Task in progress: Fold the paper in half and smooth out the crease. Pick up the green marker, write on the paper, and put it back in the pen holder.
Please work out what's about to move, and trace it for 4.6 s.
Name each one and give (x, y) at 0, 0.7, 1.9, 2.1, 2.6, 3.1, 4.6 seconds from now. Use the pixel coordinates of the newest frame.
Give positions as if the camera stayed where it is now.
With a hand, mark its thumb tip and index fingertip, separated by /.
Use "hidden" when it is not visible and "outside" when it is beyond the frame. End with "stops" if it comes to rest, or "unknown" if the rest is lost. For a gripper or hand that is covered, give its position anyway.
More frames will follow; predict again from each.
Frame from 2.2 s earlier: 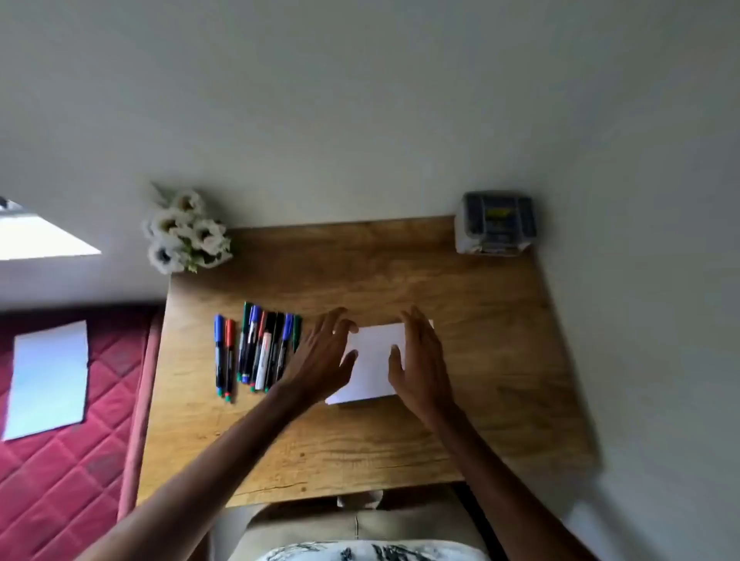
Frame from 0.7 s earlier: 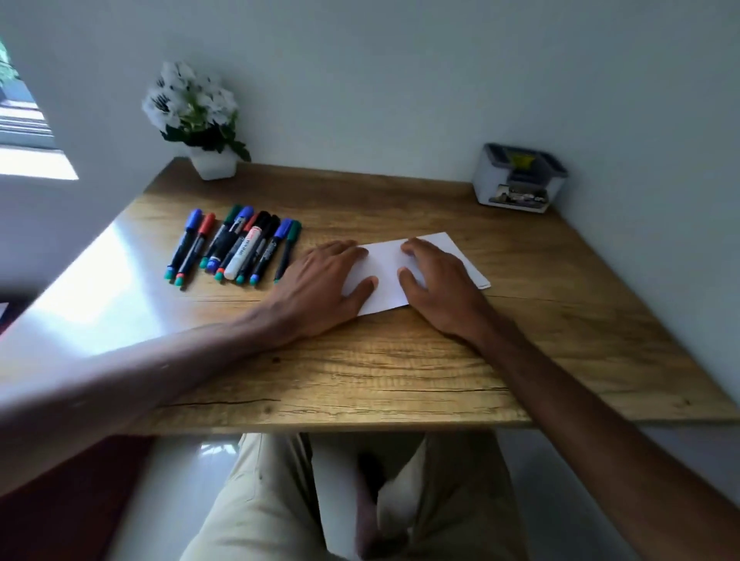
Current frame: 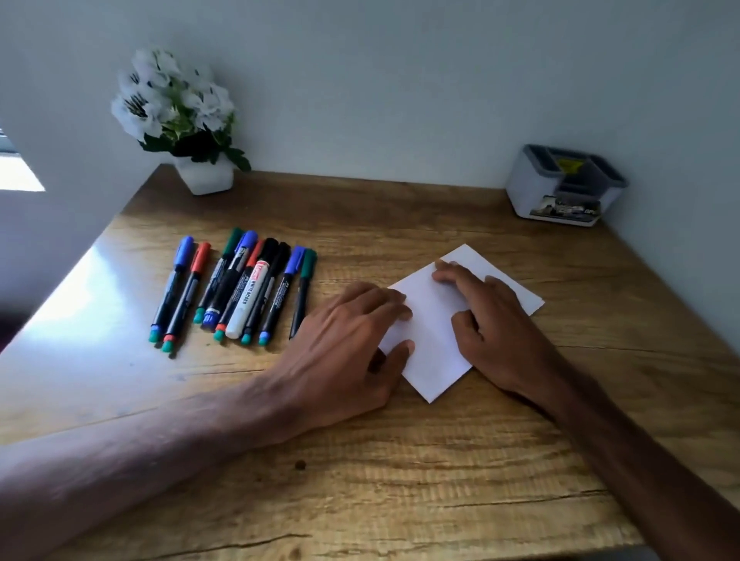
green marker: (303, 293) (303, 293) (440, 253) (430, 265) (419, 279) (395, 281) (441, 213)
left hand: (416, 341)/(415, 302) (410, 370)/(411, 350) (404, 339)/(399, 306) (372, 284)/(367, 242) (372, 280)/(378, 262) (366, 275)/(375, 252) (367, 267)/(370, 247)
right hand: (458, 311)/(436, 271) (338, 276)/(321, 266) (430, 247)/(420, 245) (424, 263)/(410, 253) (394, 285)/(386, 266) (387, 281)/(375, 252) (465, 202)/(455, 187)

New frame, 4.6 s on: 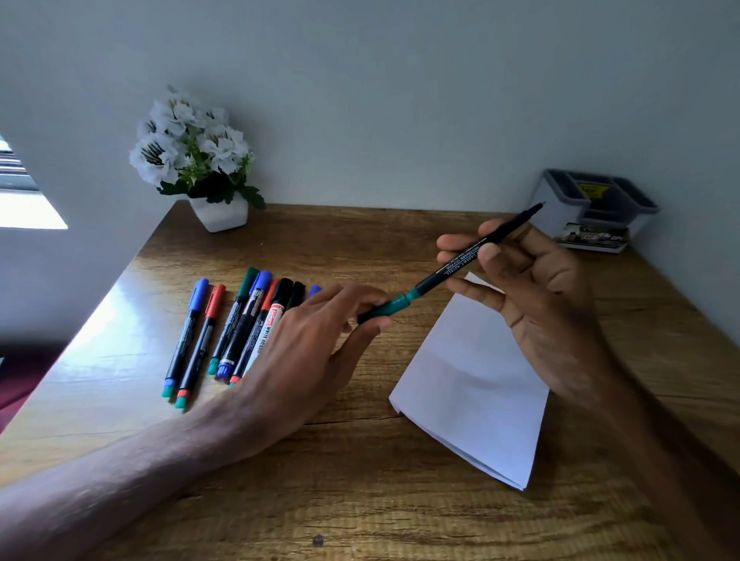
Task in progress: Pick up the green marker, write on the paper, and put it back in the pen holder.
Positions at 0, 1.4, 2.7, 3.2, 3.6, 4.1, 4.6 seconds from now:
folded white paper: (480, 379) (484, 401) (470, 356) (460, 362) stops
green marker: (462, 259) (521, 305) (518, 390) (496, 409) stops
left hand: (386, 319)/(388, 295) (414, 406)/(432, 376) (412, 444)/(431, 368) stops
right hand: (488, 251)/(478, 234) (462, 263)/(442, 289) (432, 424)/(430, 424) (438, 427)/(429, 430) (433, 436)/(427, 435) stops

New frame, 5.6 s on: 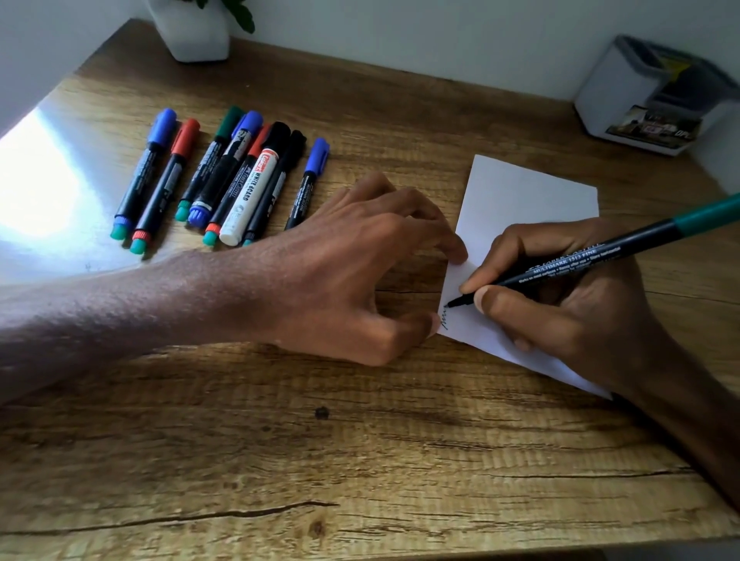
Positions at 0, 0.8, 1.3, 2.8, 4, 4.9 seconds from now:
folded white paper: (520, 217) (493, 309) (542, 303) (555, 270) stops
green marker: (590, 257) (592, 244) (621, 216) (466, 175) (410, 122) (411, 139)
left hand: (440, 321)/(470, 244) (442, 321)/(472, 246) (442, 320)/(471, 221) (413, 104)/(443, 111) (444, 120)/(459, 105) (431, 140)/(458, 108)
right hand: (472, 292)/(468, 297) (471, 270)/(469, 280) (506, 234)/(505, 236) (504, 223)/(456, 228) (491, 131)/(476, 104) (522, 142)/(508, 108)

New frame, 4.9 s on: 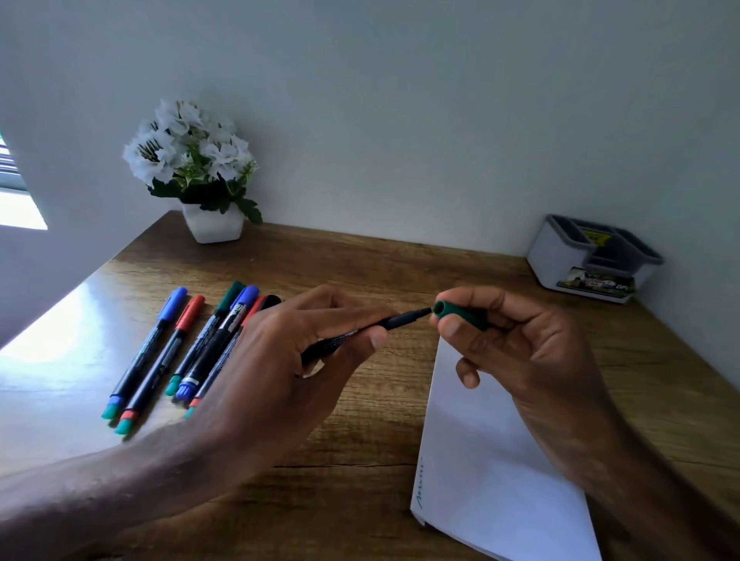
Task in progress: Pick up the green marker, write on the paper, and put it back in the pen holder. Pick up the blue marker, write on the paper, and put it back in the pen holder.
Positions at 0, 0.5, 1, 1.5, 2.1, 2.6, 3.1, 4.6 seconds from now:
green marker: (364, 333) (372, 337) (392, 342) (391, 368) (420, 342) (585, 230) (618, 211) (600, 237)
left hand: (378, 337)/(401, 307) (380, 346)/(396, 313) (385, 353)/(396, 319) (396, 369)/(401, 298) (414, 352)/(413, 310) (483, 353)/(482, 316) (459, 362)/(464, 338) (379, 348)/(388, 328)
right hand: (453, 336)/(442, 305) (439, 342)/(436, 314) (431, 354)/(425, 323) (410, 375)/(397, 349) (441, 337)/(442, 313) (601, 208)/(613, 194) (636, 194)/(638, 184) (411, 317)/(401, 316)

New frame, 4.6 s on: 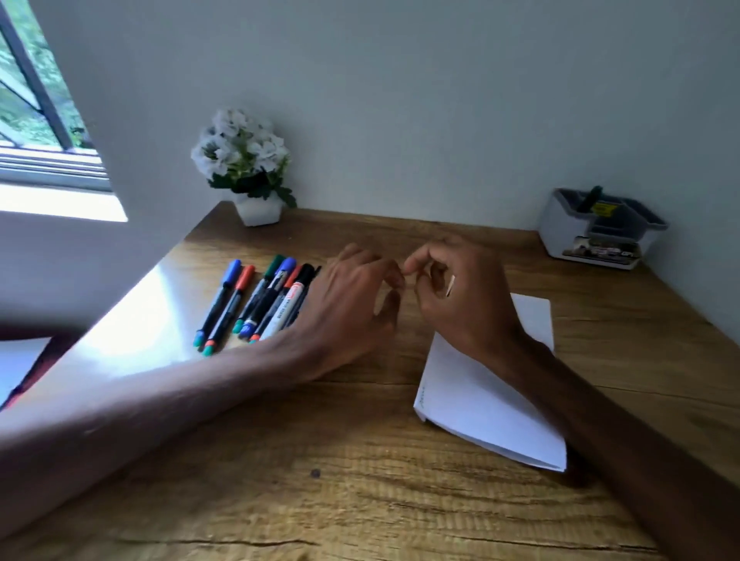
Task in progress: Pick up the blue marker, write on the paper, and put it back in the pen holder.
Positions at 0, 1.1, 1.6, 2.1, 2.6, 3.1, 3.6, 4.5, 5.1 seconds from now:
folded white paper: (491, 387) (491, 387) (491, 387) (491, 387) (491, 387) (491, 387) (500, 390) (480, 362) (479, 363)
blue marker: hidden (370, 291) (429, 292) (433, 296) (451, 288) (498, 285) (503, 329) (484, 348) (476, 352)
blue marker cap: hidden (370, 238) (403, 289) (403, 291) (401, 288) (389, 272) (413, 310) (415, 317) (417, 315)
left hand: (393, 300)/(401, 285) (377, 243)/(373, 269) (407, 293)/(400, 285) (412, 297)/(405, 293) (400, 288)/(409, 279) (414, 289)/(389, 303) (435, 395)/(440, 312) (445, 413)/(425, 328) (442, 410)/(424, 324)
right hand: (418, 274)/(410, 273) (392, 261)/(377, 281) (419, 301)/(409, 297) (409, 304)/(398, 289) (442, 289)/(440, 278) (473, 294)/(465, 291) (476, 320)/(449, 331) (448, 375)/(444, 381) (438, 378)/(440, 382)

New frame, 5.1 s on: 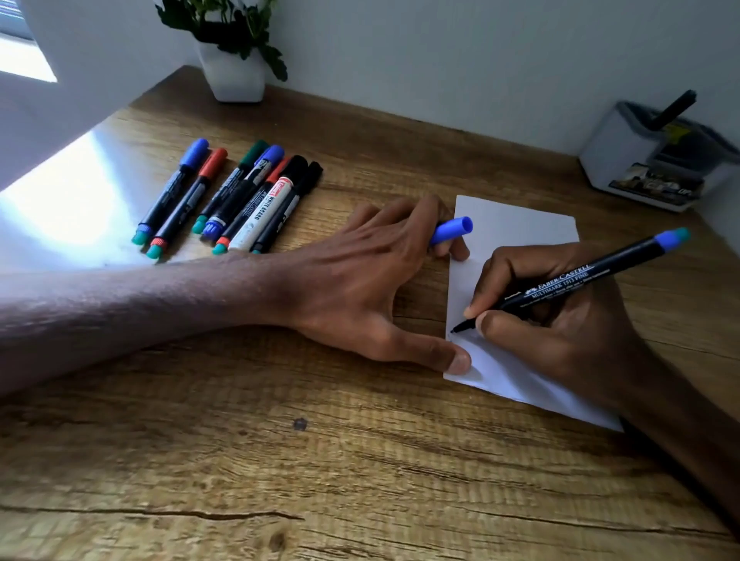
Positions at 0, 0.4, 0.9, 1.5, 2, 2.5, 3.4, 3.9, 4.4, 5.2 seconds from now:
folded white paper: (520, 301) (518, 303) (520, 302) (521, 301) (520, 301) (538, 310) stops
blue marker: (569, 280) (567, 279) (569, 273) (567, 267) (566, 262) (619, 233) (582, 244) (541, 248) (540, 202) (700, 182)
blue marker cap: (452, 229) (452, 229) (452, 230) (453, 229) (453, 231) (448, 195) (445, 228) (450, 245) (456, 210) (732, 124)
left hand: (475, 356)/(456, 244) (470, 355)/(447, 245) (469, 356)/(448, 246) (469, 358)/(450, 247) (475, 360)/(450, 248) (468, 231)/(442, 224) (438, 240)/(468, 214) (465, 251)/(469, 266) (463, 227)/(456, 245) (570, 252)/(579, 225)
right hand: (470, 314)/(470, 320) (475, 309)/(467, 313) (472, 305)/(470, 312) (469, 291)/(471, 301) (476, 280)/(477, 290) (524, 229)/(520, 220) (522, 233)/(505, 221) (491, 256)/(491, 238) (552, 213)/(538, 179) (702, 156)/(722, 123)

